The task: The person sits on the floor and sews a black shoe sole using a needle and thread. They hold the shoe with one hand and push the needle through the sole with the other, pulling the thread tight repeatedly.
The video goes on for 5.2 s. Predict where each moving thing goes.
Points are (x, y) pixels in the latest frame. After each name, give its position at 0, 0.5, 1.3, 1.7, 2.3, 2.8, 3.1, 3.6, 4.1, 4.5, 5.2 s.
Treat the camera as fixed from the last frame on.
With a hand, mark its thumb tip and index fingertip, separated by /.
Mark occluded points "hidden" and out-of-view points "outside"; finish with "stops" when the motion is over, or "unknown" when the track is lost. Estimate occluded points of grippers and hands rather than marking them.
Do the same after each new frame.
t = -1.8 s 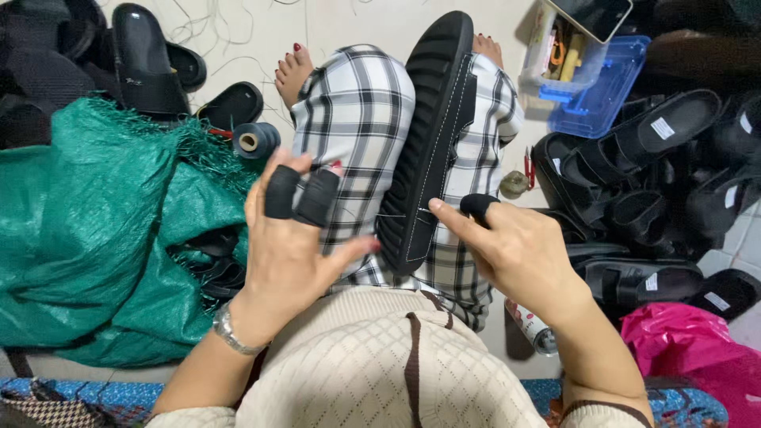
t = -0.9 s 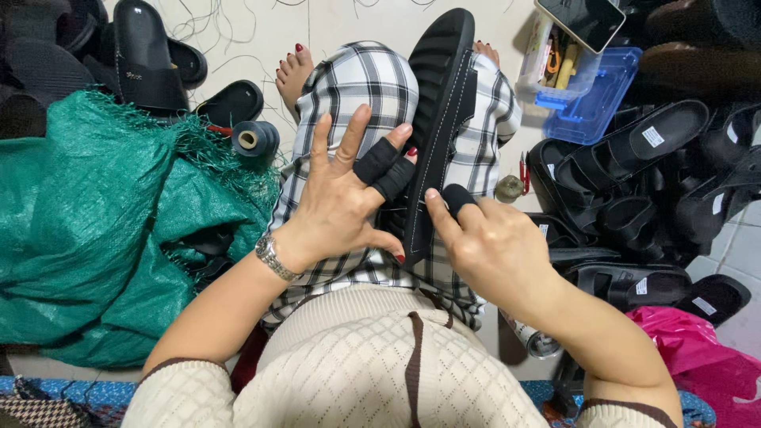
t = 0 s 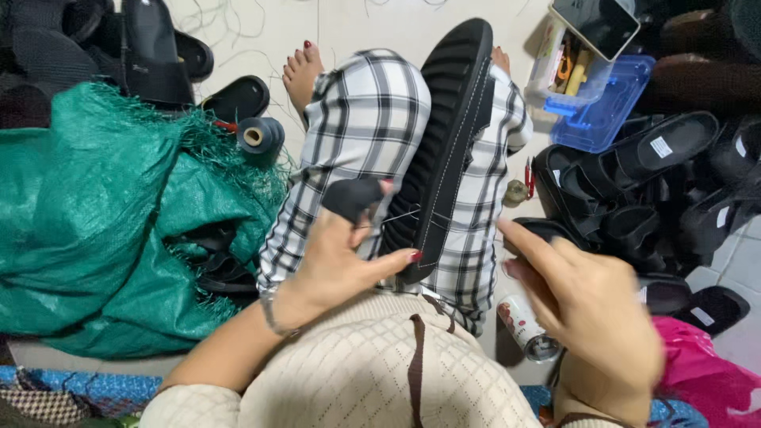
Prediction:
black sandal with white stitching: (442, 152) (448, 151) (444, 152) (444, 152) (433, 153) (411, 200) (417, 200) (419, 199) (427, 197) stops
wooden-handled stitching awl: (521, 266) (523, 237) (594, 242) (548, 229) (446, 198) (420, 242) (541, 225) (459, 255) (460, 253) (447, 256) (438, 259)
thin sewing thread: (402, 215) (444, 225) (441, 216) (437, 221) (426, 236) (419, 246) (415, 252) (389, 253) stops
left hand: (413, 257)/(393, 196) (430, 262)/(414, 186) (307, 175)/(276, 143) (396, 242)/(363, 237) (421, 274)/(387, 221) (404, 301)/(369, 270) (421, 322)/(386, 276) (366, 276)/(351, 183) (391, 293)/(410, 193) (405, 292)/(413, 196) (388, 291)/(394, 286)
right hand: (517, 268)/(498, 226) (492, 255)/(479, 256) (579, 222)/(572, 186) (522, 237)/(507, 246) (403, 188)/(484, 112) (384, 235)/(434, 165) (509, 219)/(546, 173) (454, 269)/(428, 243) (453, 266)/(425, 244) (449, 284)/(423, 248) (436, 265)/(431, 253)

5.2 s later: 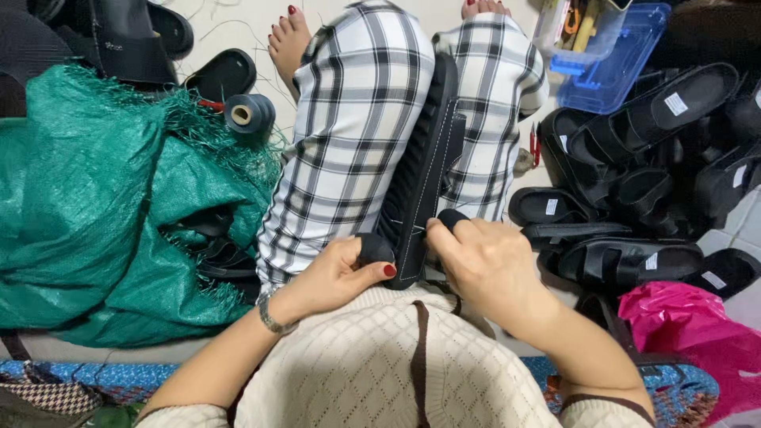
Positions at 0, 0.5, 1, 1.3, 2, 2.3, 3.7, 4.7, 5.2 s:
wooden-handled stitching awl: (442, 234) (436, 229) (462, 236) (460, 234) (438, 225) (456, 240) hidden (546, 207) (466, 221)
thin sewing thread: (396, 226) (395, 224) (390, 233) (396, 231) (395, 226) (414, 230) (403, 225) (403, 220) (393, 224)
left hand: (391, 269)/(398, 264) (405, 262)/(393, 241) (350, 236)/(308, 168) (397, 274)/(410, 175) (377, 257)/(385, 244) (411, 255)/(393, 220) (211, 193)/(187, 163) (264, 224)/(249, 232) (393, 268)/(408, 160)
right hand: (440, 241)/(435, 228) (437, 237)/(430, 225) (458, 248)/(430, 224) (468, 253)/(428, 223) (439, 231)/(434, 223) (465, 252)/(442, 229) unknown

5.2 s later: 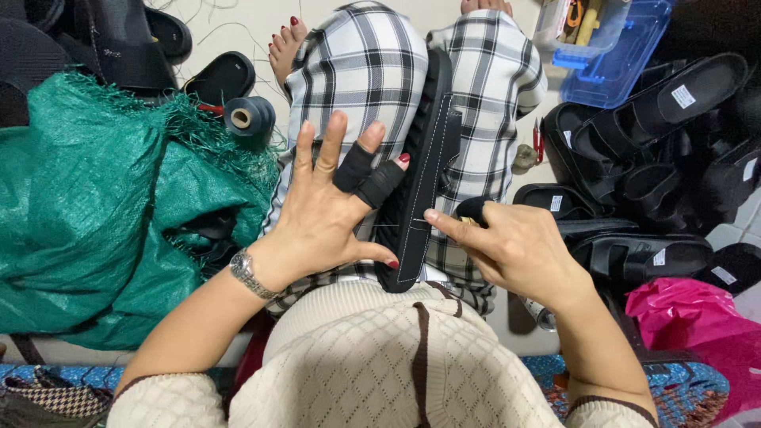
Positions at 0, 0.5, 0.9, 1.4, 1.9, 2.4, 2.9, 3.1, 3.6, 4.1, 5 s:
black sandal with white stitching: (423, 170) (424, 167) (427, 173) (428, 168) (425, 162) (422, 166) (421, 171) (421, 171) (421, 171) (420, 163) (413, 182)
wooden-handled stitching awl: (466, 221) (458, 229) (448, 215) (439, 215) (504, 245) (484, 240) (489, 257) (454, 244) (480, 245) (508, 185) (548, 221)
thin sewing thread: (391, 226) (392, 224) (398, 221) (400, 214) (420, 230) (419, 223) (399, 219) (403, 218) (419, 217) (429, 206) (403, 228)
left hand: (393, 269)/(405, 160) (402, 269)/(415, 163) (394, 245)/(363, 223) (415, 263)/(400, 230) (420, 268)/(403, 195) (414, 266)/(390, 188) (379, 229)/(372, 193) (365, 227)/(354, 210) (383, 265)/(347, 264) (387, 270)/(355, 274) (213, 169)/(192, 175)
right hand: (463, 236)/(430, 214) (467, 252)/(429, 217) (445, 231)/(442, 210) (453, 231)/(436, 212) (453, 252)/(454, 246) (448, 241)/(445, 240) (471, 252)/(452, 226) (469, 237)/(453, 221) (449, 239)/(447, 211) (476, 163)/(467, 179) (538, 215)/(529, 180)

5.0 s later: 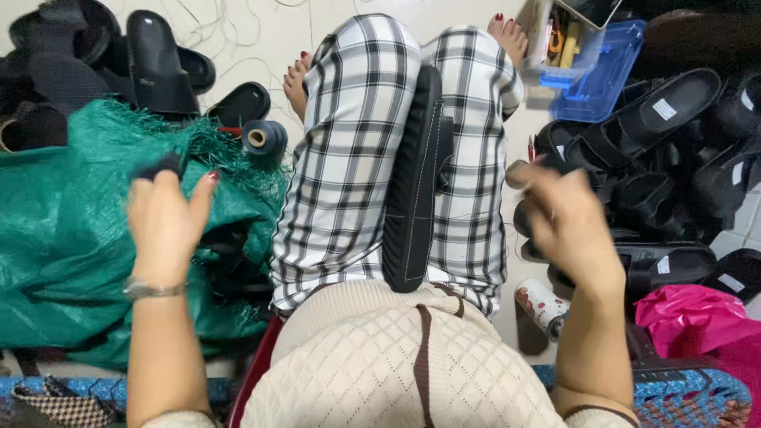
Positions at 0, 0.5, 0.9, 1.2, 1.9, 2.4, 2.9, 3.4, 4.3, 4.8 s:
black sandal with white stitching: (415, 178) (424, 173) (428, 173) (426, 169) (427, 166) (426, 166) (426, 166) (426, 166) (413, 175) (411, 187)
wooden-handled stitching awl: (541, 208) (468, 209) (468, 210) (451, 211) (438, 198) (482, 223) (484, 238) (482, 221) (423, 178) (522, 184)
thin sewing thread: (407, 216) (395, 215) (397, 213) (395, 210) (407, 206) (410, 200) (407, 204) (427, 202) (416, 209) (410, 212)
left hand: (237, 165)/(218, 171) (402, 257)/(411, 145) (407, 255)/(416, 148) (411, 248)/(416, 149) (408, 233)/(403, 213) (408, 242)/(382, 171) (398, 218)/(390, 182) (369, 238)/(347, 241) (419, 293)/(373, 266) (346, 279)/(347, 259)
right hand: (532, 204)/(521, 170) (466, 226)/(435, 203) (473, 235)/(435, 202) (454, 234)/(427, 202) (444, 211)/(436, 198) (448, 222)/(444, 216) (479, 237)/(464, 219) (481, 218)/(471, 182) (400, 167)/(435, 98) (484, 187)/(493, 148)

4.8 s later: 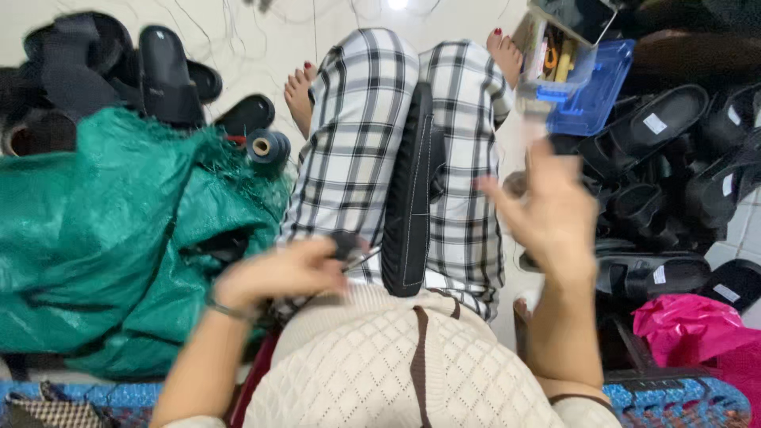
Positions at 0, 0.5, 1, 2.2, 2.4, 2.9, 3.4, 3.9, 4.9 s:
black sandal with white stitching: (411, 190) (417, 178) (421, 178) (420, 179) (419, 180) (419, 180) (419, 180) (419, 187) (422, 181)
wooden-handled stitching awl: (517, 187) (464, 212) (464, 218) (502, 249) (476, 233) (460, 239) (502, 218) (495, 189) (471, 202)
thin sewing thread: (410, 215) (395, 212) hidden (404, 209) (413, 208) (408, 208) (420, 206) (435, 199) (400, 208)
left hand: (348, 280)/(348, 261) (401, 256)/(406, 148) (411, 254)/(415, 154) (410, 246)/(389, 191) (396, 242)/(373, 182) (391, 218)/(389, 186) (353, 214)/(330, 221) (401, 245)/(366, 249) (408, 246)/(418, 147)
right hand: (481, 189)/(489, 153) (467, 232)/(430, 203) (469, 242)/(430, 205) (497, 247)/(475, 208) (451, 234)/(446, 217) (462, 226)/(451, 216) (504, 211)/(492, 182) (457, 174)/(455, 186) (476, 219)/(437, 194)

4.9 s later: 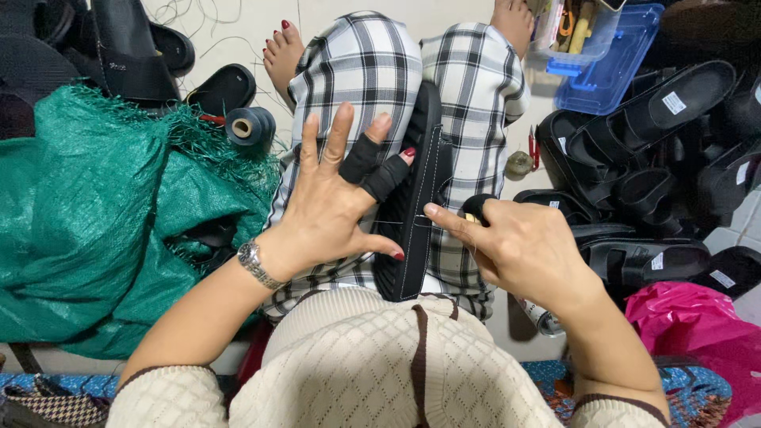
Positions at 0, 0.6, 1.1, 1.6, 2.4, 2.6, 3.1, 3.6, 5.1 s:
wooden-handled stitching awl: (468, 218) (446, 214) (465, 230) (504, 266) (567, 242) (666, 232) (498, 215) (530, 170) (444, 213)
thin sewing thread: (390, 222) (390, 223) (397, 213) (403, 218) (408, 211) (416, 218) (419, 224) (406, 221) (401, 214)
left hand: (399, 261)/(411, 156) (402, 261)/(407, 154) (387, 239)/(393, 223) (398, 259)/(372, 196) (333, 212)/(330, 201) (250, 190)/(240, 173) (397, 259)/(397, 233) (319, 251)/(296, 271) (382, 244)/(393, 223)
right hand: (473, 235)/(431, 209) (440, 229)/(418, 210) (484, 254)/(489, 233) (493, 264)/(483, 242) (560, 209)/(573, 197) (644, 220)/(650, 171) (466, 218)/(463, 228) (498, 169)/(502, 144) (453, 220)/(446, 212)

